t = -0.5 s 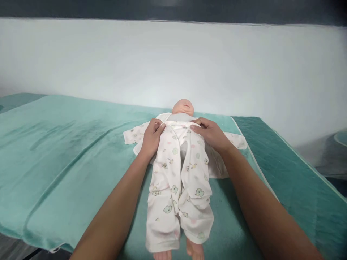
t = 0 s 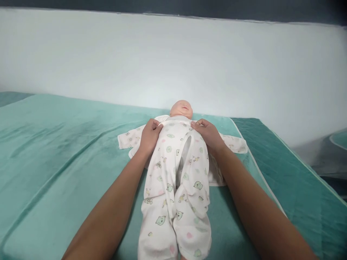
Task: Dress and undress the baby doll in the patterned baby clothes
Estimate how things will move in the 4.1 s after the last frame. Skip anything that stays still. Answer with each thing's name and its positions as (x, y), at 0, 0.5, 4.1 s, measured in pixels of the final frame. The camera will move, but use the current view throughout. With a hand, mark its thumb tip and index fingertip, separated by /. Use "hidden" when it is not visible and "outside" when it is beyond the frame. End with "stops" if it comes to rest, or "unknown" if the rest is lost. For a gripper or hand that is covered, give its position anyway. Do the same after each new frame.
white patterned baby pants: (176, 181) (177, 178) (191, 170)
left hand: (162, 125)/(160, 128) (168, 121)/(165, 127) (170, 140)/(175, 133)
right hand: (191, 123)/(196, 129) (189, 124)/(192, 128) (203, 140)/(201, 138)

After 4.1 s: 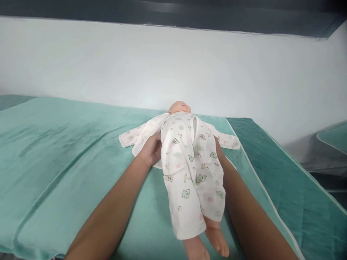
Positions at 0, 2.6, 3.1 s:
white patterned baby pants: (190, 165) (183, 167) (181, 168)
right hand: (200, 137)/(198, 135) (201, 137)/(198, 138) (194, 123)/(192, 122)

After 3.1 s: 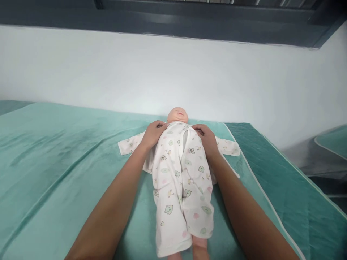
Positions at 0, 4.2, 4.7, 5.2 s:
white patterned baby shirt: (163, 127) hidden (153, 136) (153, 136)

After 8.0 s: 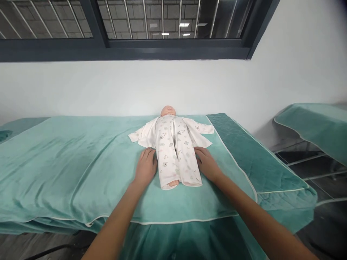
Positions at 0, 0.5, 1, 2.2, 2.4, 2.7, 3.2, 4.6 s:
white patterned baby shirt: (152, 131) (152, 131) (152, 131) (171, 131) (171, 130) (173, 130) (172, 132) (173, 136)
left hand: (155, 159)/(160, 151) (167, 148)/(169, 140) (164, 148)/(164, 147) (143, 141)/(141, 144) (150, 131)/(149, 134) (181, 136)/(180, 135) (168, 135)/(170, 132) (160, 120)/(163, 119)
right hand: (196, 157)/(191, 152) (183, 150)/(180, 147) (185, 151)/(182, 147) (199, 134)/(201, 137) (201, 131)/(200, 134) (199, 132)/(198, 134) (193, 134)/(194, 136) (202, 125)/(199, 125)

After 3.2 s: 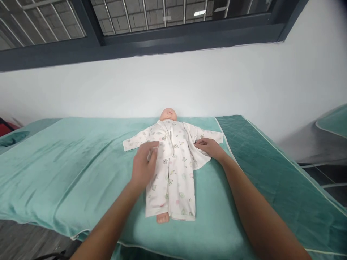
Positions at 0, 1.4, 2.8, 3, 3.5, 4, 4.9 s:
white patterned baby shirt: (172, 139) (169, 142) (168, 144) stops
left hand: (156, 150)/(160, 146) (153, 127)/(158, 126) (166, 116)/(165, 119) (166, 115)/(166, 118) (165, 116)/(165, 119) (165, 120)/(165, 117) (162, 123)/(166, 124)
right hand: (195, 145)/(196, 146) (205, 135)/(202, 135) (167, 115)/(168, 119) (167, 115)/(167, 119) (165, 120)/(165, 120) (164, 122)/(165, 119) (169, 125)/(168, 124)

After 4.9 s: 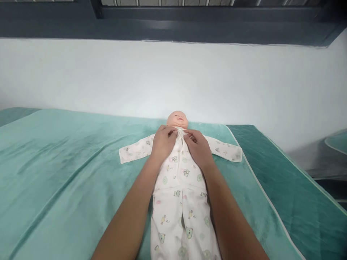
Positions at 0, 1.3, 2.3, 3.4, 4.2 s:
left hand: (176, 132)/(180, 134) (182, 139)/(181, 140) (179, 140)/(179, 148) (178, 142)/(182, 136) (183, 158)/(183, 159)
right hand: (186, 137)/(183, 134) (186, 141)/(184, 139) (181, 148)/(181, 143) (180, 152)/(185, 146) (183, 161)/(186, 160)

